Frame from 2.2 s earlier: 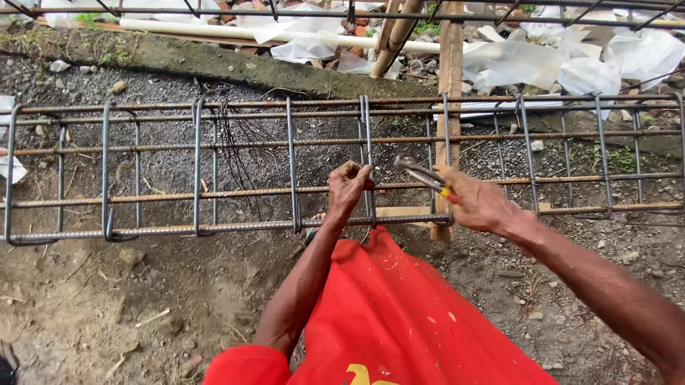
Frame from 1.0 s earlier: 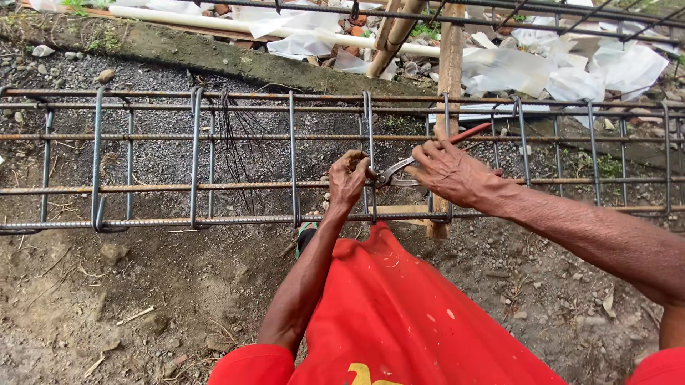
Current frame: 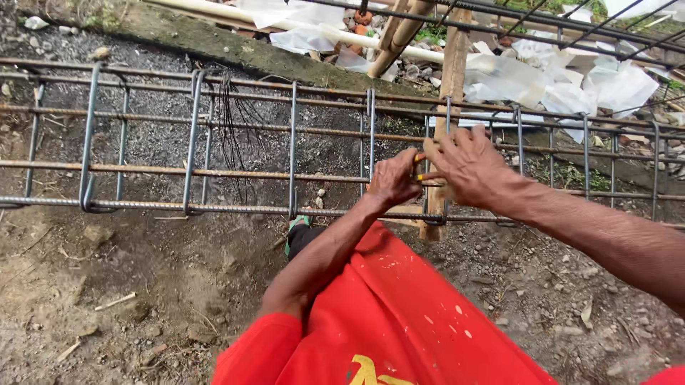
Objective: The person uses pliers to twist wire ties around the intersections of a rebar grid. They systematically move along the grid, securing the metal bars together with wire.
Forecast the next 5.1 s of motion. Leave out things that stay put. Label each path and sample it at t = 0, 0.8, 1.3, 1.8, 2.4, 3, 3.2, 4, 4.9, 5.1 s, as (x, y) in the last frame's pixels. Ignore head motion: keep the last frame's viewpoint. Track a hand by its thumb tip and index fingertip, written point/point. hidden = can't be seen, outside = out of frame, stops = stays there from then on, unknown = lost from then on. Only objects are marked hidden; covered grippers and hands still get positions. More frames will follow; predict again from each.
red-handled pliers: (426, 169) (433, 160) (440, 168) (435, 160) (438, 181) (444, 239) (466, 264) (453, 253) (439, 148) (445, 145)
thin black tie wire: hidden hidden hidden hidden hidden hidden hidden hidden (382, 112) (367, 82)
left hand: (418, 181)/(415, 166) (429, 165)/(430, 154) (426, 171)/(436, 160) (432, 174)/(427, 159) (438, 186)/(430, 183) (435, 234)/(415, 242) (455, 260)/(443, 257) (454, 264)/(440, 263) (393, 119)/(391, 113) (369, 75)/(365, 75)
right hand: (435, 196)/(429, 141) (475, 164)/(451, 143) (464, 183)/(486, 187) (449, 169)/(456, 147) (464, 197)/(468, 185) (450, 259)/(443, 240) (455, 227)/(433, 246) (444, 248)/(430, 255) (414, 137)/(411, 147) (428, 134)/(426, 136)

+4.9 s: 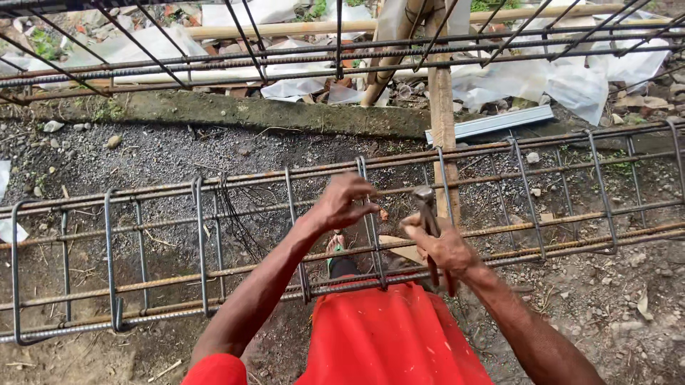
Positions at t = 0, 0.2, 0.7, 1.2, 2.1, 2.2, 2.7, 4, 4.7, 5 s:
red-handled pliers: (432, 230) (440, 215) (414, 199) (423, 202) (387, 186) (387, 183) (385, 182) (387, 160) (388, 163) (385, 180)
thin black tie wire: (369, 200) (353, 158) (368, 154) (374, 152) (365, 141) (365, 142) (363, 144) (356, 158) stops
left hand: (381, 208)/(379, 197) (353, 152)/(350, 150) (368, 147)/(363, 162) (384, 142)/(369, 170) (364, 131)/(360, 126) (369, 140)/(366, 139) (362, 130)/(362, 132) (349, 149)/(351, 146) (342, 151)/(345, 149) (353, 139)/(358, 139)
right hand: (404, 225)/(405, 230) (421, 208)/(420, 206) (396, 186)/(395, 181) (412, 198)/(399, 196) (372, 176)/(374, 172) (372, 175)/(371, 170) (370, 173)/(369, 172) (373, 166)/(373, 169) (373, 168)/(375, 168) (373, 174)/(373, 172)

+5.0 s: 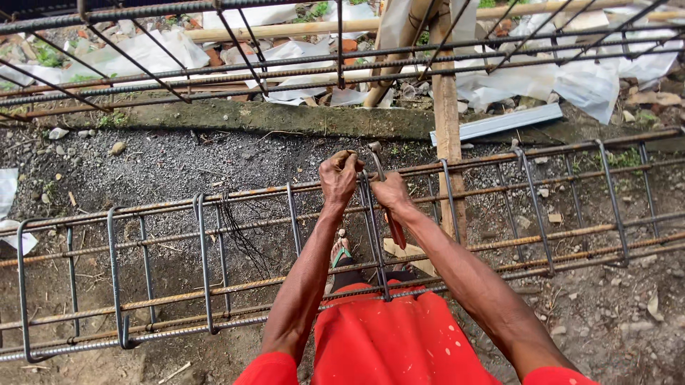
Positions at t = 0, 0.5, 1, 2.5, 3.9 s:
red-handled pliers: (387, 192) (391, 177) (382, 170) (380, 173) (378, 168)
left hand: (355, 155)/(359, 155) (344, 179)/(345, 177) (343, 182)/(346, 188) (356, 179)/(356, 179) (348, 170)/(342, 170)
right hand: (375, 187)/(375, 184) (374, 182)/(378, 181) (375, 184)/(376, 180) (363, 179)/(372, 183) (359, 174)/(373, 180)

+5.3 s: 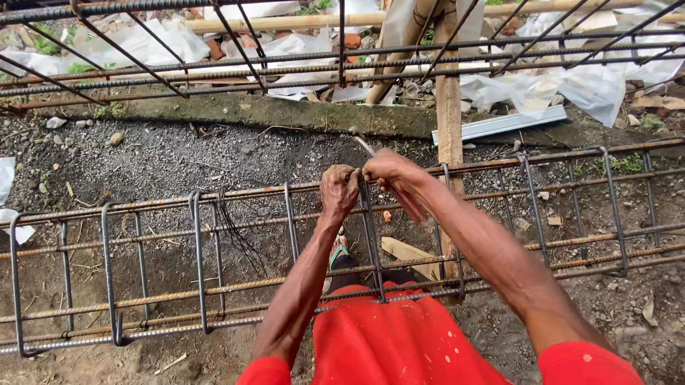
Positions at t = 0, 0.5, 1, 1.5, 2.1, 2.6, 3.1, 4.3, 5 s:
red-handled pliers: (390, 176) (384, 185) (388, 152) (380, 179) (414, 168) (427, 151) (410, 137) (419, 155) (431, 153)
thin black tie wire: (361, 174) (364, 183) (365, 170) (359, 184) (363, 158) (363, 157) (361, 168) (359, 173) hidden
left hand: (354, 170)/(353, 176) (366, 184)/(359, 173) (365, 178)/(362, 172) (360, 180)/(360, 178) (358, 161)/(359, 165) (358, 164)/(358, 166) (356, 164)/(357, 168) (426, 163)/(417, 149) (434, 168)/(427, 141)
right hand: (366, 175)/(369, 178) (376, 190)/(381, 196) (375, 159)/(381, 160) (354, 190)/(362, 192) (394, 164)/(397, 163) (433, 157)/(422, 157) (409, 149)/(401, 144) (435, 164)/(456, 160) (446, 172)/(431, 143)

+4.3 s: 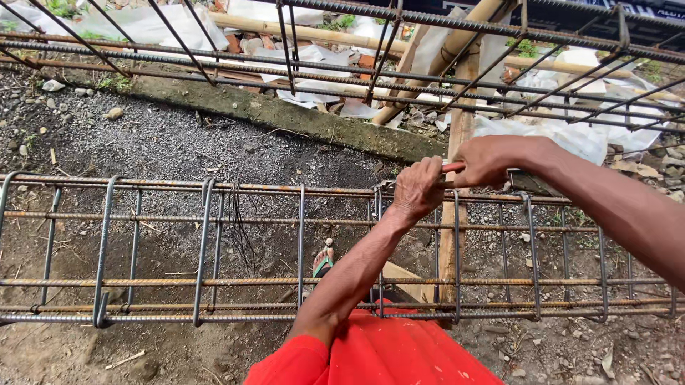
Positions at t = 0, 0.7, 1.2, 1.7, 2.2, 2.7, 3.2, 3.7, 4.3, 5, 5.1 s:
red-handled pliers: (441, 176) (452, 176) (445, 176) (445, 169) (448, 191) (439, 222) (449, 203) (448, 182) (429, 162) (436, 178) (430, 182)
left hand: (443, 185)/(437, 171) (450, 191)/(447, 165) (432, 180)/(437, 158) (439, 177)/(437, 146) (441, 197)/(442, 180) (437, 218)/(438, 216) (461, 218)/(448, 197) (448, 196)/(440, 173) (421, 180)/(440, 167) (428, 198)/(447, 173) (420, 197)/(437, 181)
right hand: (459, 186)/(479, 186) (468, 195)/(456, 166) (473, 181)/(457, 159) (467, 169)/(465, 152) (449, 201)/(470, 212) (444, 234)/(455, 255) (469, 207)/(472, 214) (443, 161)/(464, 192) (433, 157)/(459, 147) (464, 183)/(449, 159) (455, 189)/(451, 179)

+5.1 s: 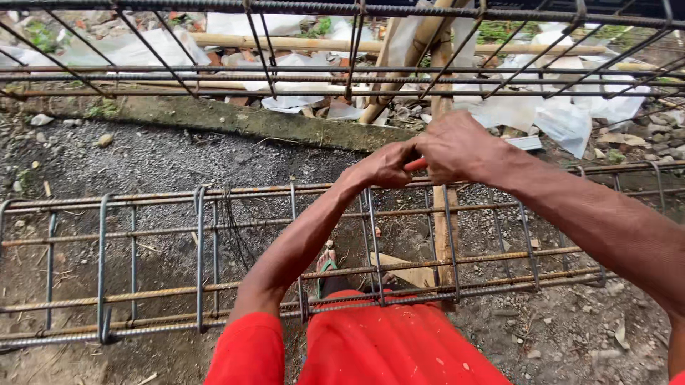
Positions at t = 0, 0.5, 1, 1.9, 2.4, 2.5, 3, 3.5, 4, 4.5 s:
red-handled pliers: (412, 161) (390, 173) (420, 156) (431, 180) (426, 247) (423, 259) (440, 295) (440, 296) (409, 310) (387, 282)
thin black tie wire: hidden hidden hidden hidden hidden hidden hidden (389, 276) (364, 250) (235, 217)
left hand: (405, 177)/(420, 161) (384, 183)/(403, 168) (419, 174)/(421, 145) (448, 183)/(442, 175) (411, 244)/(416, 241) (409, 259)/(411, 254) (430, 286)/(425, 281) (388, 256)/(385, 250) (370, 238)/(376, 234) (246, 231)/(260, 221)
right hand: (437, 165)/(432, 157) (407, 175)/(421, 175) (448, 150)/(430, 126) (447, 190)/(461, 184) (465, 263)/(464, 251) (447, 261)/(451, 257) (461, 298)/(445, 278) (467, 309)/(454, 298) (420, 328)/(406, 318) (367, 301)/(351, 283)

